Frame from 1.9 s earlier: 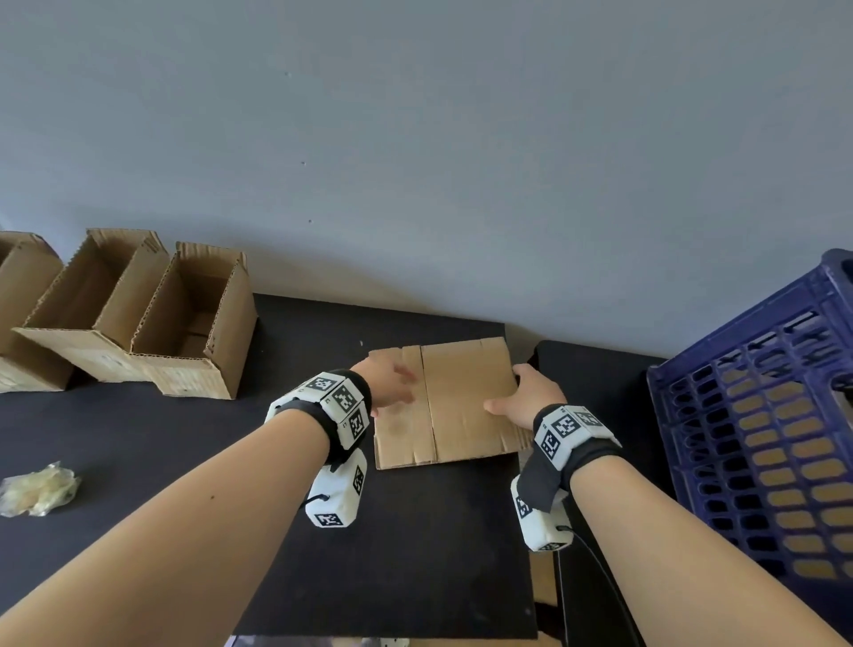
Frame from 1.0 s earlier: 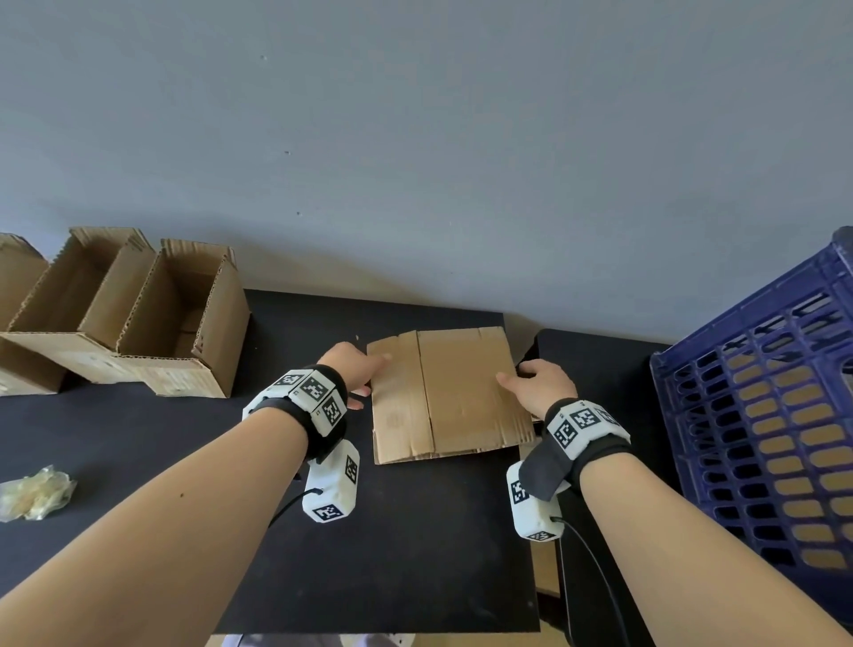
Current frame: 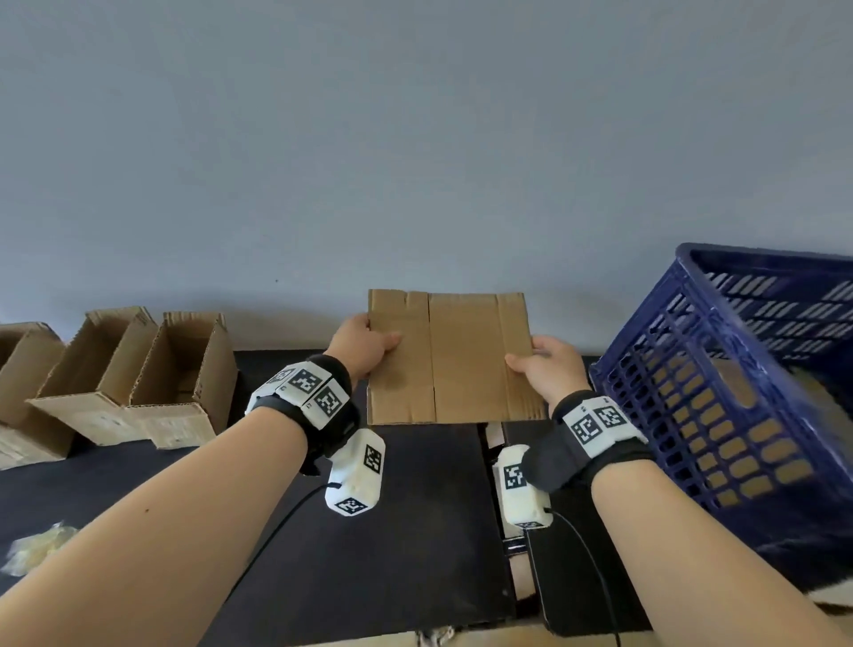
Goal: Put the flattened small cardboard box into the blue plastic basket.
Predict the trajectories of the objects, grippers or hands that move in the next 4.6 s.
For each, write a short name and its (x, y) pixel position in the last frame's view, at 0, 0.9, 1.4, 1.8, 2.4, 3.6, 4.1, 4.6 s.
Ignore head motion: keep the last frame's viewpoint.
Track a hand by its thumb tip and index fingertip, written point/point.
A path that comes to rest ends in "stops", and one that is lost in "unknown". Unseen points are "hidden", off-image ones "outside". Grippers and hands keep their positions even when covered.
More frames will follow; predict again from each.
flattened cardboard box: (452, 358) outside outside outside (802, 430) (796, 430) (796, 430) hidden
left hand: (402, 330)/(392, 323) (782, 284)/(756, 287) outside (842, 316)/(827, 321) (737, 397)/(739, 397) (787, 358)/(764, 353) outside (819, 310)/(772, 242)
right hand: (504, 354)/(512, 342) outside outside outside (802, 419)/(830, 411) (821, 362)/(803, 356) outside (849, 300)/(799, 242)

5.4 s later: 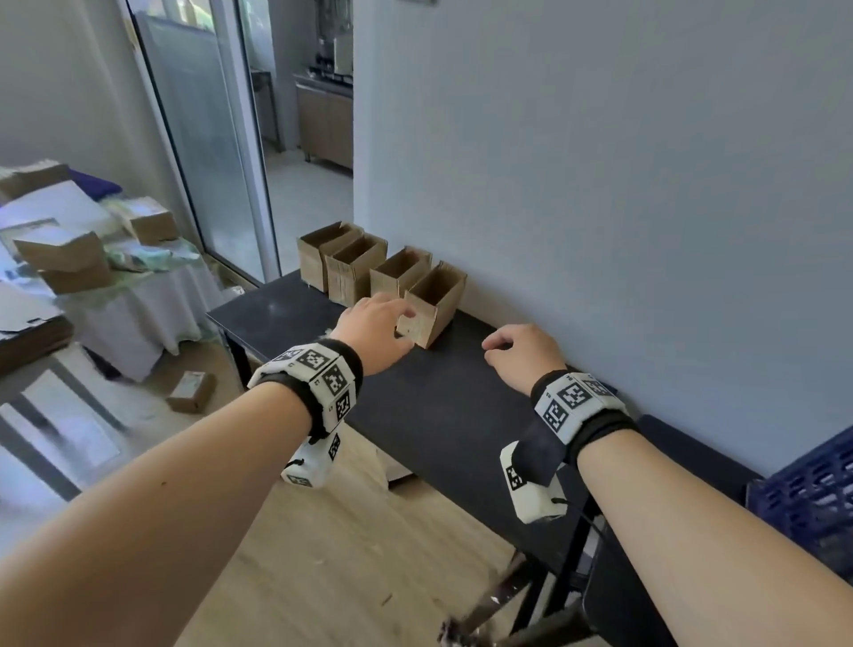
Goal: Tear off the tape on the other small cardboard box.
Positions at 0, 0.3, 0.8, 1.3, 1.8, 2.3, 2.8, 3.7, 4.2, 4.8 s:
small cardboard box: (435, 304) (435, 304) (435, 304) (446, 315) (467, 335) (479, 361) stops
left hand: (412, 336)/(414, 309) (406, 308)/(413, 284) (427, 299)/(441, 284) (458, 306)/(456, 304) (478, 277)/(481, 275) (465, 297)/(466, 290) (482, 339)/(492, 311) stops
right hand: (491, 351)/(479, 347) (474, 327)/(465, 322) (469, 313)/(463, 313) (493, 321)/(486, 321) (516, 319)/(509, 319) (516, 320)/(510, 309) (498, 330)/(491, 323) (497, 332)/(491, 327) stops

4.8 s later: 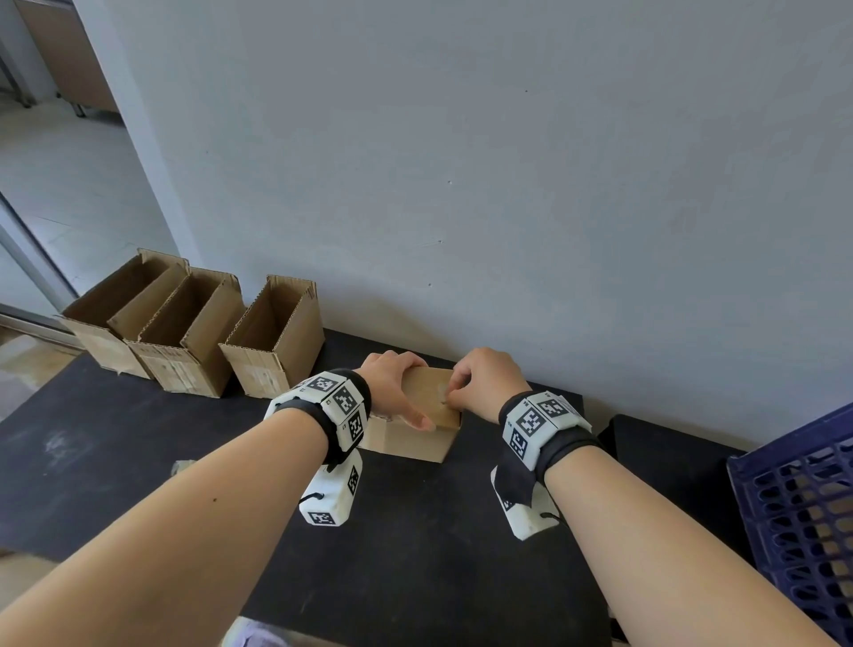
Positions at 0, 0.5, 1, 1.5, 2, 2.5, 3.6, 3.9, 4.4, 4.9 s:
right hand: (446, 403)/(447, 403) (444, 401)/(446, 401) (444, 403)/(444, 402) (440, 405)/(445, 403) (442, 399)/(445, 401) (441, 398)/(448, 399) (438, 396)/(445, 395) (439, 398)/(445, 398) (435, 380)/(430, 364) (449, 390)/(451, 392)

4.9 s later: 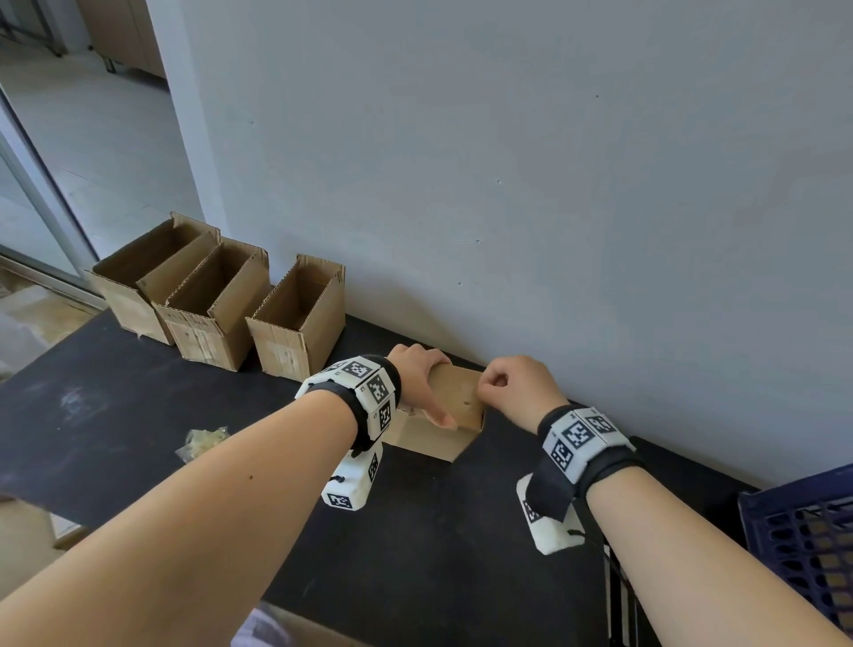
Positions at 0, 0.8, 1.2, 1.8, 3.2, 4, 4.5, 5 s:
small cardboard box: (437, 415) (436, 415) (437, 414) (436, 415) (436, 414) (429, 412) (440, 409) (441, 394)
left hand: (453, 424)/(450, 363) (453, 424)/(451, 362) (455, 421)/(451, 362) (454, 421)/(451, 362) (441, 435)/(450, 363) (419, 423)/(447, 361) (419, 413)/(454, 359) (424, 404)/(453, 345)
right hand: (474, 394)/(477, 397) (468, 399)/(472, 392) (468, 392)/(460, 383) (466, 390)/(462, 390) (478, 407)/(480, 384) (482, 400)/(480, 399) (473, 389)/(490, 391) (482, 374)/(485, 367)

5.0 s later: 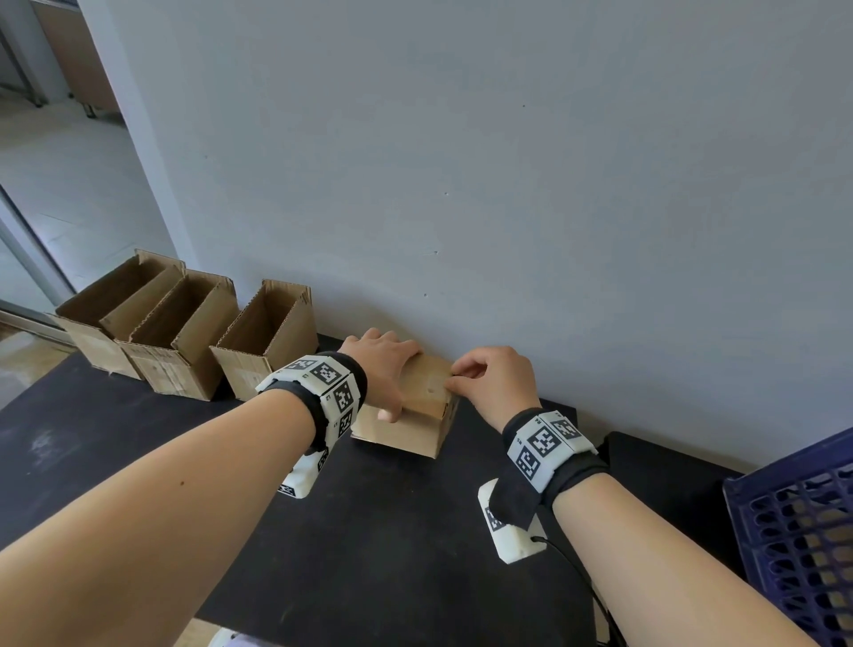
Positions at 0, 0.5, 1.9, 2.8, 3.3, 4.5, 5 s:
small cardboard box: (408, 406) (409, 400) (401, 402) (411, 390) (426, 392) (420, 402) (413, 395)
left hand: (390, 417)/(418, 355) (392, 412)/(421, 351) (380, 412)/(403, 353) (398, 393)/(423, 337) (397, 398)/(422, 341) (448, 400)/(448, 348) (422, 386)/(425, 348)
right hand: (445, 382)/(447, 375) (441, 383)/(458, 387) (442, 354)/(443, 339) (450, 341)/(449, 327) (454, 360)/(449, 363) (439, 362)/(438, 345) (458, 364)/(462, 352)

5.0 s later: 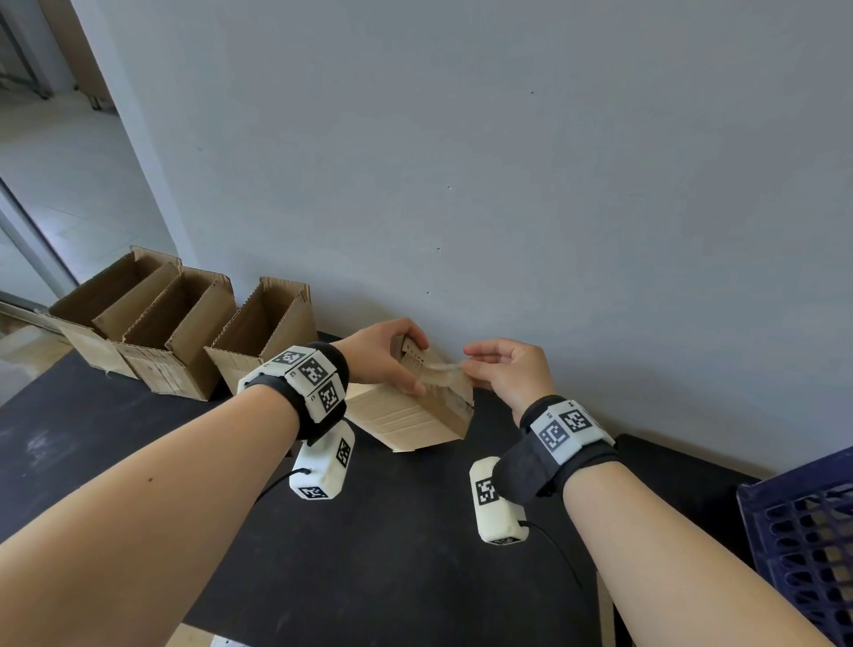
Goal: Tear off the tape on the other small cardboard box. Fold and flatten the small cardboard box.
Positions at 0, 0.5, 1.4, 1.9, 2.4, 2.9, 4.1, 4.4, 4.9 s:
small cardboard box: (413, 399) (384, 394) (357, 394) (367, 397) (375, 399) (375, 399) (375, 399) (375, 399) (382, 396)
strip of clear tape: (446, 370) (465, 389) (416, 392) (484, 405) (448, 365) (353, 309) (195, 457) (204, 470) hidden
left hand: (422, 390)/(426, 350) (387, 376)/(411, 344) (417, 417)/(414, 348) (390, 419)/(403, 347) (455, 335)/(450, 330) (337, 295)/(337, 289) (194, 444)/(202, 439) (195, 455)/(205, 449) (271, 399)/(252, 415)
right hand: (460, 367)/(464, 354) (499, 382)/(495, 371) (388, 360)/(404, 375) (507, 412)/(509, 413) (461, 348)/(477, 344) (353, 306)/(357, 294) (300, 349)/(274, 345) (387, 364)/(366, 350) (397, 374)/(421, 358)

